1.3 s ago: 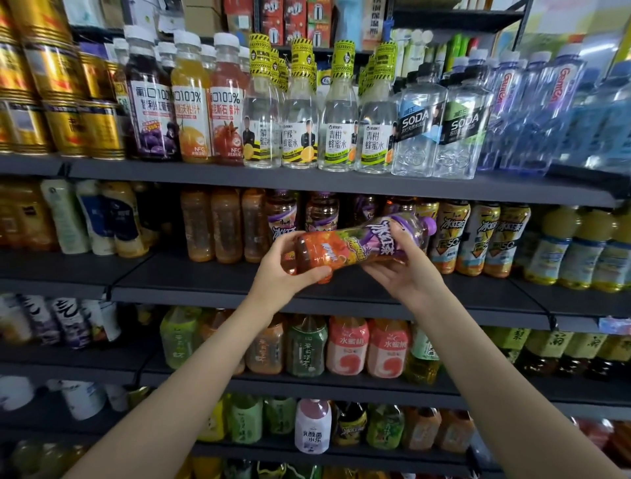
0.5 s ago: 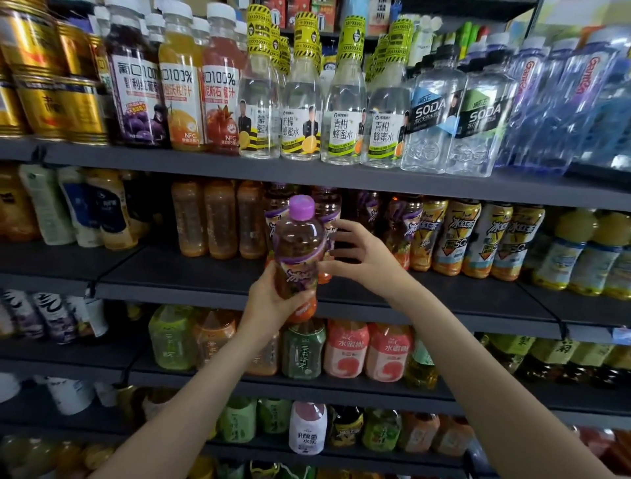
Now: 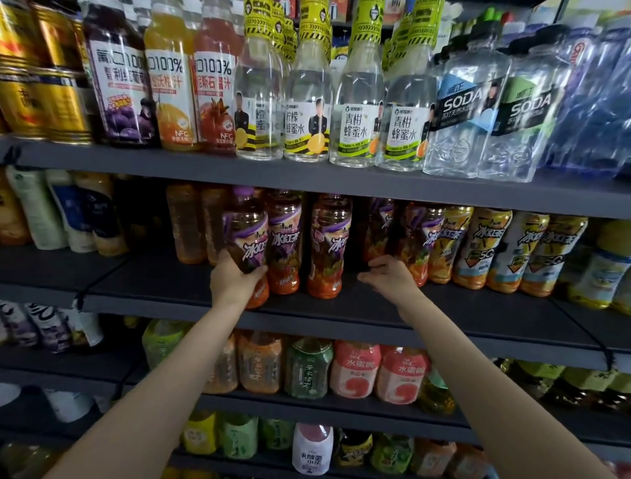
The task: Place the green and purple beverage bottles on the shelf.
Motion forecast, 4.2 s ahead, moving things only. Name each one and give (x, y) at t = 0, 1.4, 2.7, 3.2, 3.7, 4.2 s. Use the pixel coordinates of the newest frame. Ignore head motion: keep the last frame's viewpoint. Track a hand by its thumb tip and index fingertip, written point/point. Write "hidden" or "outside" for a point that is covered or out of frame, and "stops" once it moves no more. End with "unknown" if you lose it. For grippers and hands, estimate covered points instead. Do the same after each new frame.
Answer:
purple-capped iced tea bottle: (380, 229) (390, 267) (368, 294) (363, 299) (308, 263) (199, 247)
left hand: (264, 262)/(238, 251) (359, 298)/(352, 284) (350, 331)/(326, 288) (354, 329)/(344, 294) (307, 300)/(280, 269) (219, 274)/(184, 254)
right hand: (355, 275)/(367, 265) (361, 294)/(369, 284) (365, 259)/(381, 254) (364, 267)/(375, 246) (343, 257)/(352, 221) (316, 256)/(324, 237)

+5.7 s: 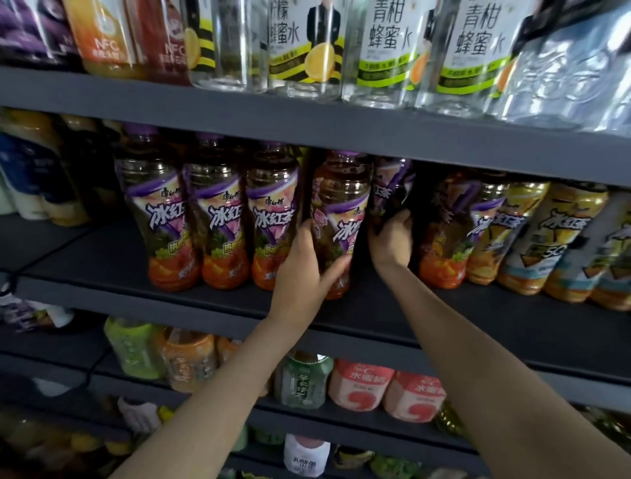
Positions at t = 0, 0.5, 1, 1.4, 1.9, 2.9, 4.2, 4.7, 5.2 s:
purple-capped iced tea bottle: (338, 221) (323, 244) (323, 244) (323, 244) (323, 244) (323, 244) (333, 233) (337, 227) (338, 228)
purple-capped iced tea bottle: (390, 198) (416, 260) (399, 336) (373, 331) (378, 324) (370, 309) (434, 275) (402, 241) (389, 206)
left hand: (349, 251)/(315, 216) (359, 326)/(352, 283) (330, 374)/(318, 307) (345, 384)/(351, 355) (324, 398)/(319, 298) (373, 368)/(353, 276) (350, 301)/(332, 255) (352, 253)/(321, 230) (342, 258)/(314, 234)
right hand: (368, 223)/(397, 216) (372, 302)/(410, 268) (396, 297)/(398, 307) (403, 281)/(401, 306) (397, 275)/(419, 269) (380, 284)/(445, 203) (403, 296)/(463, 242) (378, 261)/(430, 222) (387, 231)/(400, 220)

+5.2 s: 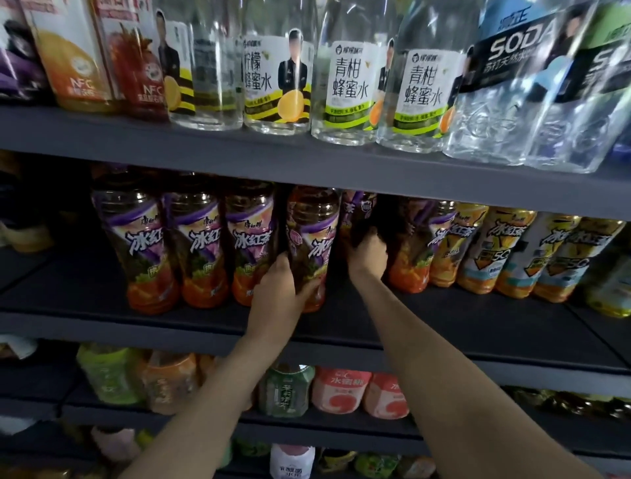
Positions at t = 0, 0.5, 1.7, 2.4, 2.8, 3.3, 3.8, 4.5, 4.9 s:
purple-capped iced tea bottle: (198, 242) (198, 242) (198, 242) (198, 242) (198, 242) (204, 238) (355, 255) (361, 253) (367, 248)
purple-capped iced tea bottle: (252, 242) (252, 242) (258, 243) (357, 239) (357, 234) (353, 238) hidden hidden hidden
purple-capped iced tea bottle: (313, 245) (319, 246) (358, 222) hidden hidden hidden hidden hidden hidden
purple-capped iced tea bottle: (137, 242) (137, 242) (137, 242) (137, 242) (129, 233) (142, 240) (287, 246) (311, 246) (314, 244)
purple-capped iced tea bottle: (358, 219) (314, 233) (314, 233) (314, 233) (314, 233) (314, 233) (314, 233) hidden hidden
purple-capped iced tea bottle: (421, 244) (421, 244) (421, 244) (421, 244) (421, 244) (421, 244) (421, 244) (421, 244) (446, 244)
left hand: (317, 272)/(290, 251) (320, 280)/(297, 249) (272, 276)/(243, 253) (234, 263)/(213, 239) (157, 254)/(126, 241) (161, 259)/(133, 242) (293, 264)/(269, 243) (318, 265)/(288, 241) (368, 282)/(337, 253)
right hand: (357, 242)/(368, 232) (318, 269)/(327, 256) (346, 251)/(368, 242) (336, 272)/(369, 248) (339, 256)/(381, 238) (192, 276)/(222, 249) (336, 285)/(361, 276) (384, 267)/(405, 259) (399, 256)/(427, 243)

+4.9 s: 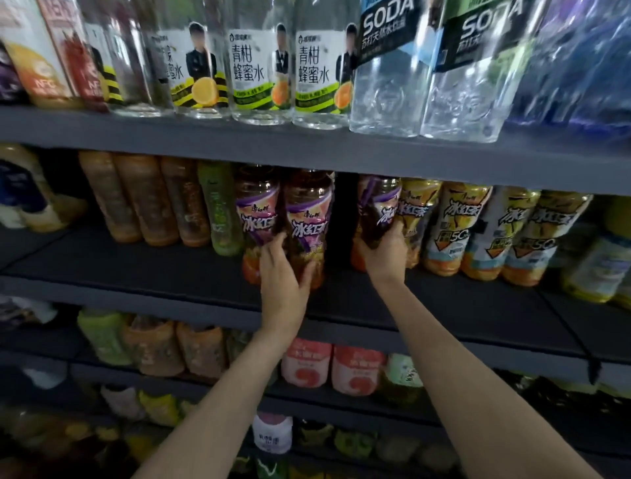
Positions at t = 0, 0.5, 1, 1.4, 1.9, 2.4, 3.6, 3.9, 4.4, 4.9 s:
purple-capped iced tea bottle: (377, 219) (380, 251) (399, 283) (377, 297) (385, 298) (401, 300) (273, 242) stops
purple-capped iced tea bottle: hidden hidden (385, 226) (385, 226) (385, 226) (385, 226) (374, 211) (373, 205) (357, 208) (357, 218)
left hand: (312, 258)/(284, 230) (369, 295)/(351, 267) (365, 326)/(347, 276) (371, 340)/(350, 285) (356, 337)/(341, 285) (354, 343)/(344, 267) (286, 274)/(257, 249) stops
right hand: (356, 237)/(387, 225) (359, 282)/(384, 242) (398, 255)/(405, 259) (376, 281)/(376, 265) (391, 272)/(399, 263) (413, 273)/(410, 278) (357, 242)/(378, 231) (348, 227)/(391, 213) (356, 243)/(373, 228) (337, 228)/(370, 219)

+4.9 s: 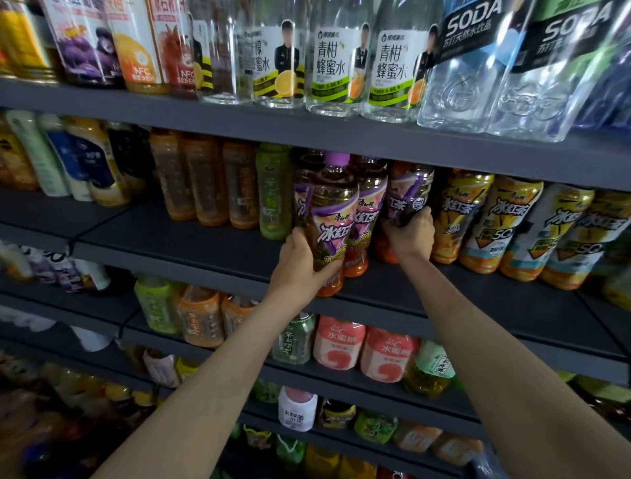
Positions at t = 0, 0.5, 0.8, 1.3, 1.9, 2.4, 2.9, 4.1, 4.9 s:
purple-capped iced tea bottle: (332, 223) (414, 242) (489, 243) (513, 229) stops
purple-capped iced tea bottle: (404, 210) (502, 248) (571, 271) (523, 276) (438, 283) (441, 280) (432, 270) (451, 265) (564, 244)
left hand: (341, 257)/(310, 229) (418, 272)/(394, 238) (487, 267)/(461, 238) (495, 296)/(491, 304) (406, 305)/(383, 266) (385, 311)/(373, 250) (356, 307)/(350, 277) (402, 289)/(394, 250) (375, 241)/(343, 214)
right hand: (383, 219)/(414, 213) (469, 262)/(522, 248) (530, 282)/(588, 266) (503, 290)/(516, 269) (457, 273)/(447, 279) (474, 253)/(443, 258) (459, 254)/(438, 242) (429, 285)/(466, 253) (500, 247)/(550, 222)

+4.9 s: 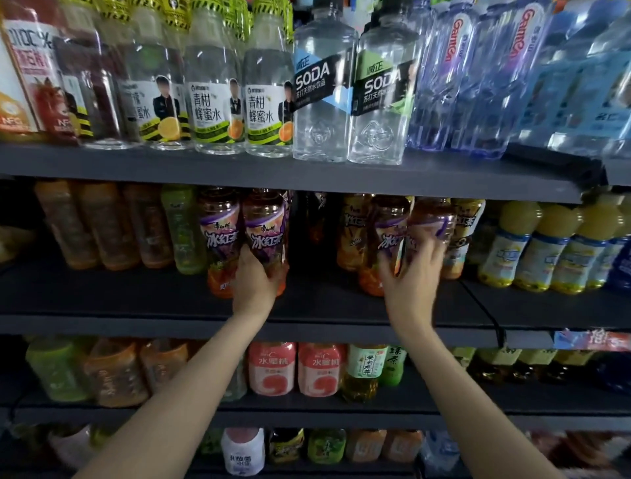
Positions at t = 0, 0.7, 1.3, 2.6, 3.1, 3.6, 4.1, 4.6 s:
purple-capped iced tea bottle: (315, 215) (318, 214) (319, 252) (340, 276) (327, 263) (325, 249) (310, 235) (308, 223)
left hand: (284, 262)/(252, 241) (282, 267)/(256, 255) (289, 310)/(273, 278) (291, 326)/(283, 281) (309, 311)/(284, 276) (272, 274)/(245, 246) (276, 261)/(252, 257) (275, 261)/(250, 255)
right hand: (380, 252)/(411, 226) (307, 226)/(320, 224) (297, 266)/(334, 235) (325, 277)/(342, 263) (278, 299)/(315, 257) (312, 259)/(338, 237) (299, 267)/(320, 258) (310, 248)/(321, 233)

